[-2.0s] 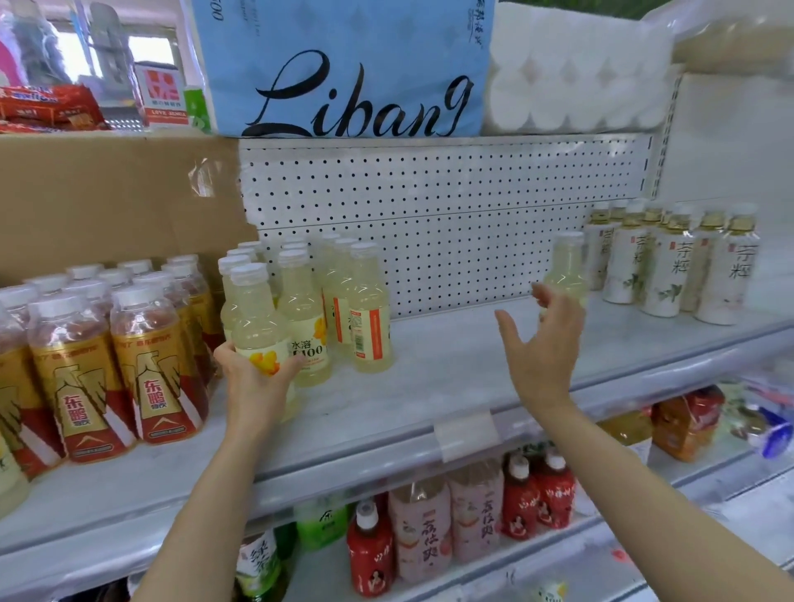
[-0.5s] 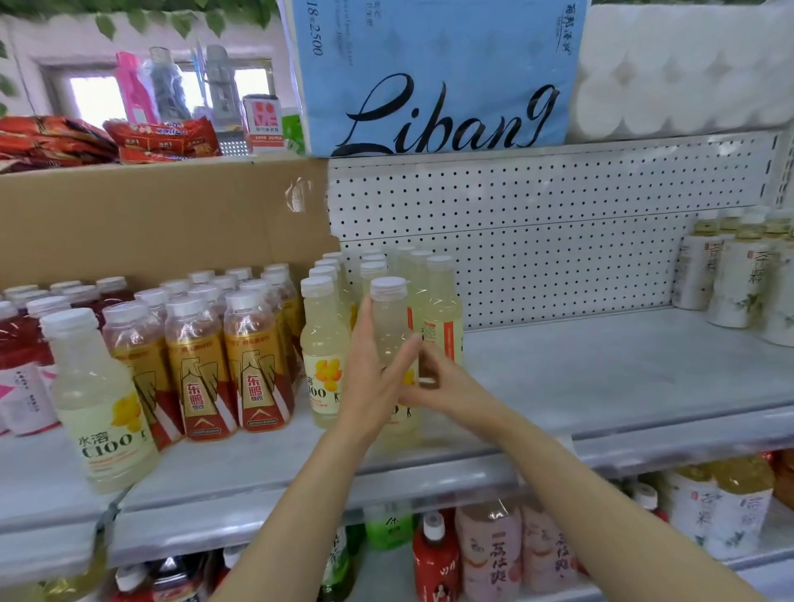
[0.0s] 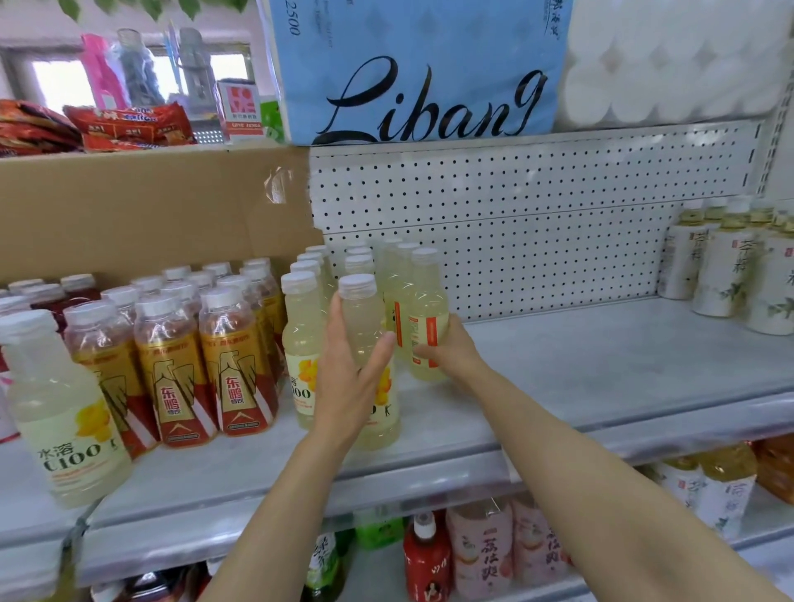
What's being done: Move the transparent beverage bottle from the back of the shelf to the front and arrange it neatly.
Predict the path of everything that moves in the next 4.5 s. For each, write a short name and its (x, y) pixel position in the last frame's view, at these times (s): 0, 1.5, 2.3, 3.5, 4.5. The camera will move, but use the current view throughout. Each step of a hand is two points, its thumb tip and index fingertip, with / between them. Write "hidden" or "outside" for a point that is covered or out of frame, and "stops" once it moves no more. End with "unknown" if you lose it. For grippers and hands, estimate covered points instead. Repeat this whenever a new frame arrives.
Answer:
pale yellow C100 drink bottle: (305, 351) (305, 351) (305, 351) (326, 345) (330, 351)
pale yellow C100 drink bottle: (367, 360) (377, 357) (424, 345) (423, 337) (425, 345)
pale yellow C100 drink bottle: (62, 412) (62, 406) (366, 352) (378, 346) (379, 357)
pale yellow C100 drink bottle: (427, 317) (409, 299) stops
left hand: (391, 330)/(336, 284) (122, 401)/(51, 397) (401, 374)/(342, 354) (380, 357)/(298, 316) (283, 242)/(325, 269)
right hand: (408, 354)/(431, 324) (353, 390)/(387, 337) (411, 390)/(426, 345) (402, 368)/(412, 320) (445, 240)/(437, 261)

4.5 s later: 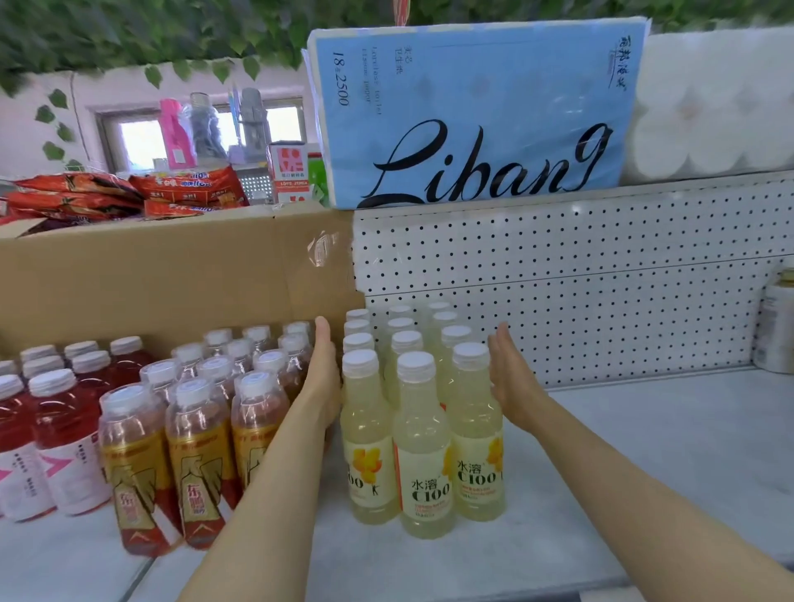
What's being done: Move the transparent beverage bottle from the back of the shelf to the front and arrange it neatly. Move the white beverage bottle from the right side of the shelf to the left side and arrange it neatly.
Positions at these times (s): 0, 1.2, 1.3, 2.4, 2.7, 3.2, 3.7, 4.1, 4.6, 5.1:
pale yellow C100 drink bottle: (368, 437) (358, 414) (358, 416) (350, 436) stops
pale yellow C100 drink bottle: (475, 432) (466, 419) (466, 418) (462, 423) stops
pale yellow C100 drink bottle: (423, 447) (414, 430) (414, 429) (410, 435) stops
white-label tea bottle: hidden hidden hidden outside outside outside outside (695, 364) (556, 365) (518, 346)
white-label tea bottle: hidden hidden hidden outside outside outside outside outside (608, 361) (556, 343)
left hand: (322, 316)/(366, 340) (459, 467)/(347, 375) (458, 466)/(348, 376) (768, 499)/(727, 444) outside outside outside (701, 357)/(660, 345) (568, 370)/(539, 353) (533, 363)/(503, 340)
right hand: (500, 316)/(487, 329) (435, 445)/(466, 366) (435, 444)/(463, 375) outside outside outside outside outside (584, 384)/(615, 364) (536, 367)/(563, 356)

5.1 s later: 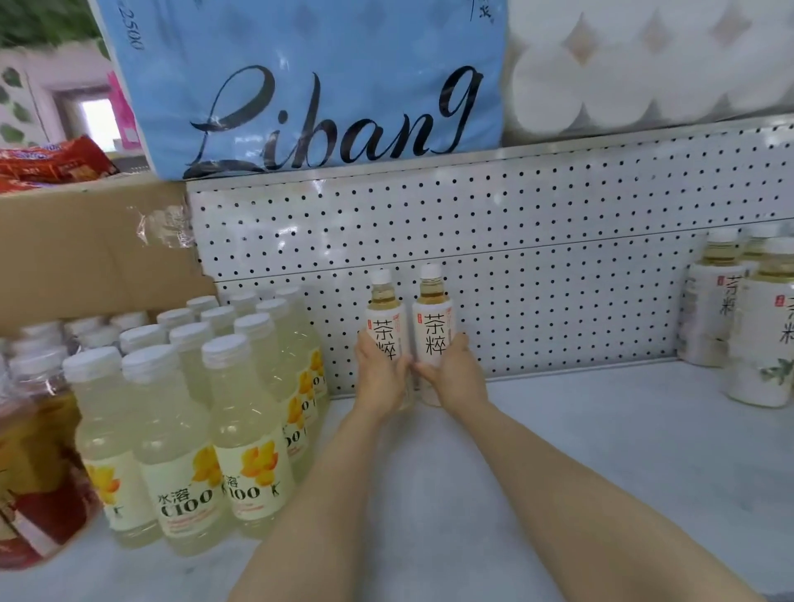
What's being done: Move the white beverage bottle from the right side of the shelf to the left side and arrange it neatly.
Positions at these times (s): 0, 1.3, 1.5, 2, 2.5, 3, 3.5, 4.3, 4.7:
white-label tea bottle: (767, 323) (751, 320) (734, 320) (679, 316) (477, 346) (393, 355) (393, 353) (387, 350) (387, 350)
white-label tea bottle: outside outside outside outside (659, 348) (482, 334) (473, 330) (475, 320) (475, 320)
left hand: (406, 356)/(376, 330) (791, 338)/(711, 316) outside/(706, 296) (736, 314)/(680, 286) (510, 339)/(466, 316) (416, 353)/(380, 340) (416, 346)/(377, 328) (697, 361)/(652, 307) outside/(793, 311)
right hand: (411, 361)/(447, 348) outside outside outside (623, 357)/(666, 341) (460, 345)/(491, 335) (458, 345)/(481, 334) outside outside

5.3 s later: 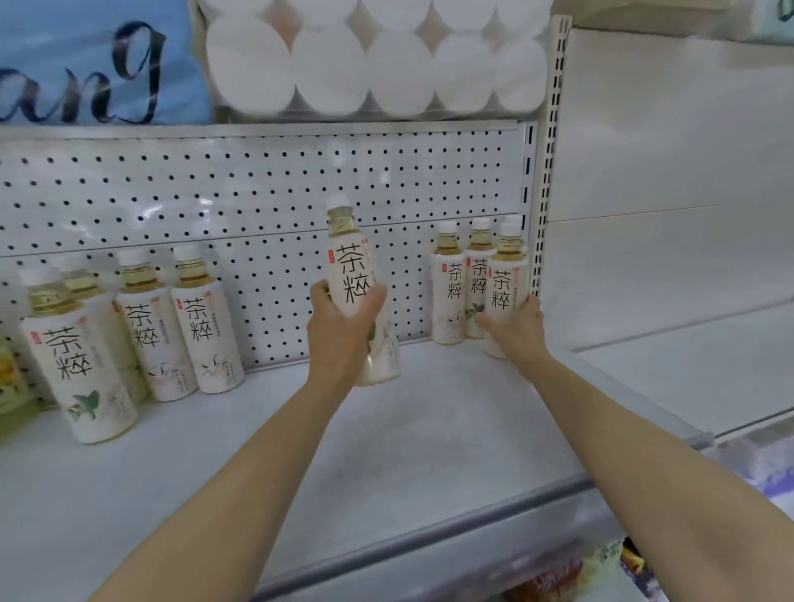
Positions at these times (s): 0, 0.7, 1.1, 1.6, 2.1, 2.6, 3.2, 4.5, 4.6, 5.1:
white-label tea bottle: (77, 357) (77, 357) (77, 357) (77, 357) (77, 357) (80, 345) (47, 331) stops
white-label tea bottle: (361, 292) (107, 341) (75, 370) (55, 373) (129, 369) (198, 341) (196, 331) stops
white-label tea bottle: (506, 289) (309, 317) (142, 354) (135, 340) (42, 341) stops
white-label tea bottle: (448, 284) (448, 284) (448, 284) (448, 284) (448, 284) (448, 284) (448, 284) (414, 284) (400, 288) (338, 314)
white-label tea bottle: hidden (501, 276) (501, 276) (501, 276) (501, 276) (501, 276) (501, 276) (513, 272) (512, 272) (516, 291)
left hand: (379, 286)/(348, 284) (146, 332)/(89, 318) (113, 371)/(60, 361) (88, 378)/(36, 357) (163, 371)/(108, 347) (131, 377)/(64, 363) (209, 342)/(179, 286) (422, 275)/(399, 279) (410, 277)/(387, 280) (360, 296)/(327, 292)
right hand: (473, 317)/(519, 298) (291, 340)/(327, 320) (112, 394)/(187, 356) (114, 395)/(173, 349) (127, 430)/(148, 391) (192, 381)/(213, 347) (286, 347)/(313, 312) (502, 261)/(526, 253) (500, 258)/(514, 260) (505, 274)/(523, 283)

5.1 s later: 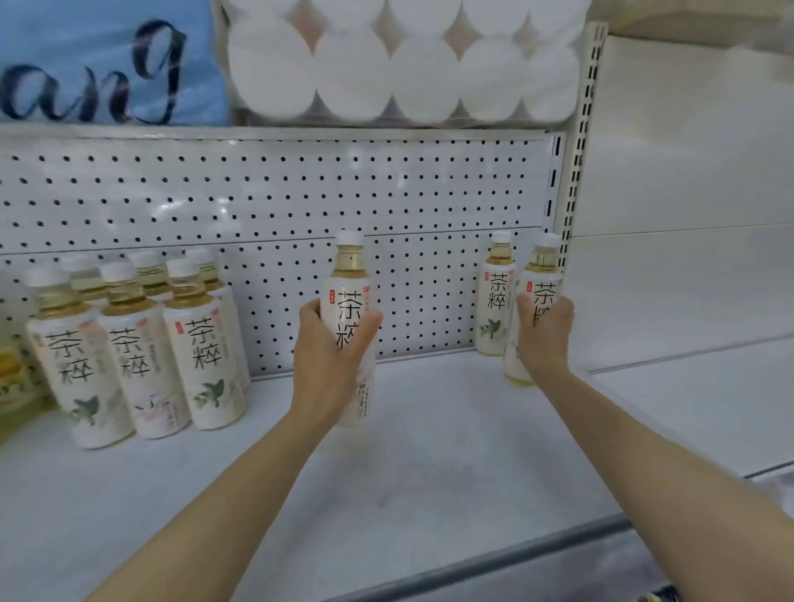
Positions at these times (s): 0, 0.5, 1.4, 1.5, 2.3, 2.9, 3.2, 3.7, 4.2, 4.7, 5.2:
white-label tea bottle: (349, 329) (86, 382) (53, 385) (49, 389) (49, 389) (49, 389) (49, 389) (63, 388) (74, 386) (70, 388) (77, 389)
white-label tea bottle: (536, 310) (286, 371) (156, 372) (144, 379) stops
white-label tea bottle: (495, 295) (495, 295) (495, 295) (495, 295) (496, 295) (492, 299) (420, 318) (227, 366) (206, 368) stops
left hand: (372, 311)/(338, 305) (123, 358)/(80, 343) (94, 382)/outside (110, 370)/(16, 302) (179, 324)/(134, 260) (175, 338)/(125, 269) (179, 341)/(130, 263) (85, 400)/(17, 347) (91, 419)/(85, 366) (86, 425)/(84, 350) outside/(96, 320)
right hand: (525, 291)/(544, 301) (271, 353)/(304, 349) (142, 386)/(199, 356) (186, 383)/(234, 356) (486, 314)/(525, 295) (474, 309)/(503, 300) (401, 331)/(428, 314) (193, 388)/(239, 353) (164, 391)/(206, 353) (142, 423)/(205, 335) (223, 278)/(227, 298)

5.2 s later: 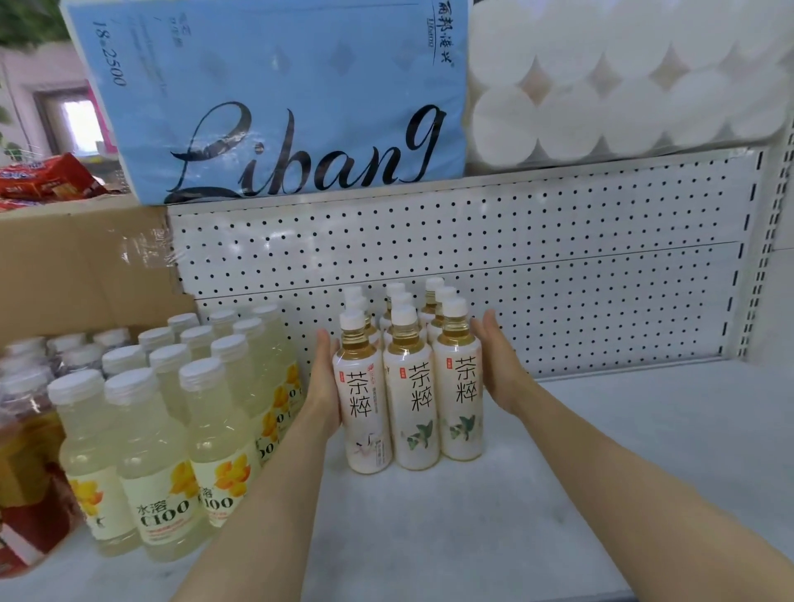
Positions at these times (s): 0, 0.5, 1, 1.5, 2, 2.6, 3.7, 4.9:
left hand: (320, 328)/(360, 339) (413, 391)/(340, 343) (425, 406)/(323, 345) (416, 446)/(389, 360) (222, 520)/(166, 425) (189, 522)/(74, 419) outside outside
right hand: (484, 305)/(455, 320) (449, 372)/(480, 326) (417, 402)/(484, 330) (410, 438)/(429, 358) (210, 530)/(212, 420) (194, 507)/(210, 405) (11, 573)/outside outside

